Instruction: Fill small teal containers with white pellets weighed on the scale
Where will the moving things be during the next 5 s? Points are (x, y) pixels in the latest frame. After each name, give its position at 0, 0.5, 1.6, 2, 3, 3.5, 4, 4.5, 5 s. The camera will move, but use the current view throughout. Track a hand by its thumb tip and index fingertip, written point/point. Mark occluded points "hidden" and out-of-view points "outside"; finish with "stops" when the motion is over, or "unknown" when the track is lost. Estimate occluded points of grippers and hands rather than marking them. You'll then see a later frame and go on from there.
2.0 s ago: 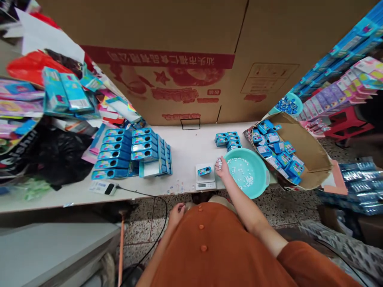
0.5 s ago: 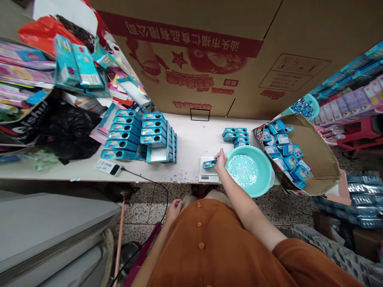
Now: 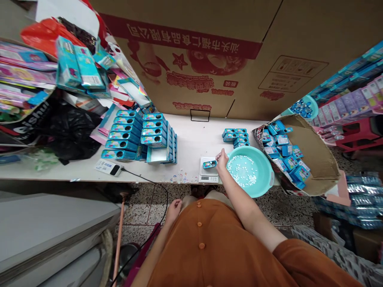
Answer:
left hand: (180, 202)/(181, 202) (187, 192)/(188, 190) (212, 173)/(214, 163) (206, 175)/(208, 169) (198, 182)/(199, 178) (198, 182)/(199, 179) (197, 182)/(199, 179) stops
right hand: (223, 149)/(221, 156) (227, 151)/(225, 157) (221, 152)/(217, 157) (221, 152)/(218, 158) (220, 152)/(217, 159) (222, 152)/(220, 158) (217, 156)/(217, 157) (217, 164)/(213, 163) (217, 163)/(213, 162)

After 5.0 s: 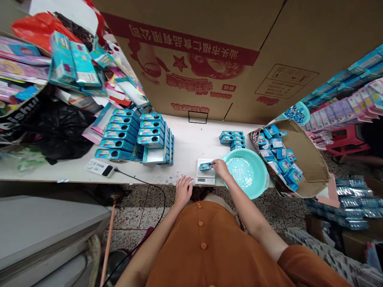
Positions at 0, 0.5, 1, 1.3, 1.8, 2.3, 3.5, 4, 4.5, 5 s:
small teal container: (206, 167) (206, 167) (206, 167) (206, 167) (206, 167) (206, 167) (225, 168) (204, 166) stops
left hand: (191, 183)/(193, 180) (192, 184)/(194, 180) (191, 184)/(193, 181) (191, 185)/(193, 182) (192, 185)/(194, 182) (202, 174)/(198, 163) (224, 172)/(219, 165) (204, 170)/(202, 165) (201, 175)/(197, 162) (195, 184)/(192, 175)
right hand: (214, 165)/(210, 164) (214, 165)/(211, 164) (213, 166)/(208, 164) (214, 166)/(209, 165) (228, 168)/(225, 166) (237, 177)/(234, 176) (239, 181)/(237, 182) (234, 179)/(231, 179) (237, 184)/(235, 185) (234, 182)/(232, 183)

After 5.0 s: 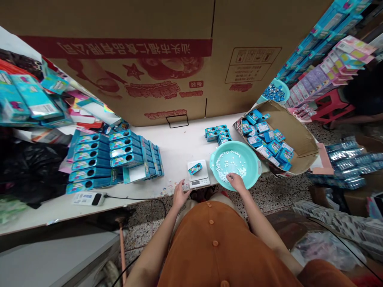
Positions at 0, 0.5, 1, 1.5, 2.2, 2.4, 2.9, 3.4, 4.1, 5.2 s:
small teal container: (196, 168) (196, 168) (196, 168) (194, 169) (195, 169) (195, 169) (197, 167) (198, 167) (124, 181) (134, 167)
small teal container: (225, 141) (225, 141) (225, 141) (225, 141) (225, 141) (222, 140) (209, 139) (210, 148) (207, 163) (195, 167)
left hand: (190, 189)/(185, 180) (189, 188)/(186, 181) (190, 188)/(187, 182) (192, 178)/(186, 171) (188, 181)/(182, 174) (186, 183)/(181, 177) (197, 173)/(193, 162) (197, 172)/(199, 166) (120, 188)/(119, 176) (132, 173)/(134, 162)
right hand: (227, 176)/(226, 178) (226, 178)/(226, 174) (226, 173)/(225, 172) (200, 167)/(198, 165) (218, 138)/(216, 134) (218, 139)/(217, 137) (213, 142)/(211, 141) (218, 152)/(218, 151) (212, 167)/(212, 166) (201, 171)/(199, 169)

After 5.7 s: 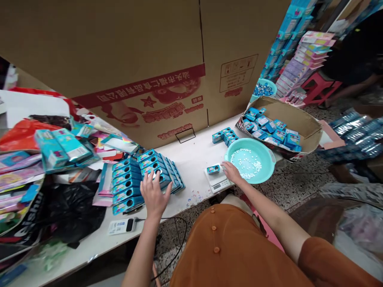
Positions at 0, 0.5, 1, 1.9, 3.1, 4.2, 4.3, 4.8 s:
left hand: (172, 181)/(160, 172) (197, 201)/(195, 195) (200, 198)/(199, 194) (209, 209)/(207, 207) (206, 209)/(205, 208) stops
right hand: (225, 170)/(220, 165) (239, 175)/(236, 171) (246, 175)/(245, 172) (232, 167)/(234, 172) (221, 151)/(221, 156) (217, 153)/(215, 161) stops

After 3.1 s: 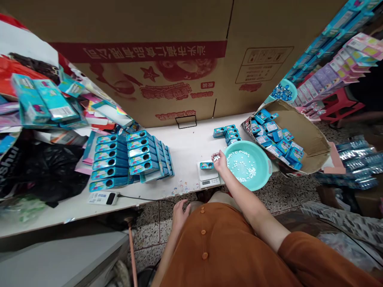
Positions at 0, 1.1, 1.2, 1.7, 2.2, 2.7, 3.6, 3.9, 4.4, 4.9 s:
handful of white pellets: hidden hidden hidden hidden hidden hidden hidden hidden (235, 167) (217, 157)
right hand: (218, 150)/(217, 155) (214, 151)/(209, 158) (214, 152)/(209, 159) (215, 152)/(208, 159) (228, 152)/(222, 157) (233, 172)/(234, 174) (225, 166)/(227, 171) (227, 165)/(229, 171) (235, 159)/(235, 162) (219, 148)/(219, 154)

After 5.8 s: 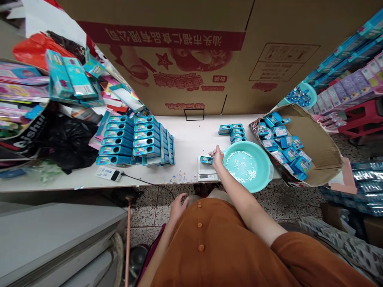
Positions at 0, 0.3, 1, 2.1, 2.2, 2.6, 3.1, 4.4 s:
small teal container: (206, 160) (206, 160) (206, 160) (206, 160) (206, 160) (207, 166) (158, 178) (145, 156)
left hand: (187, 198)/(187, 196) (187, 199)/(187, 196) (186, 199)/(186, 197) (197, 176)/(197, 169) (201, 170)/(203, 160) (204, 167)/(208, 164) (155, 183)/(157, 172) (149, 161)/(151, 150)
right hand: (218, 146)/(215, 152) (217, 146)/(214, 153) (218, 145)/(214, 153) (236, 169)/(235, 173) (236, 171)/(235, 174) (238, 172)/(237, 173) (231, 171)/(229, 172) (194, 178)/(194, 178)

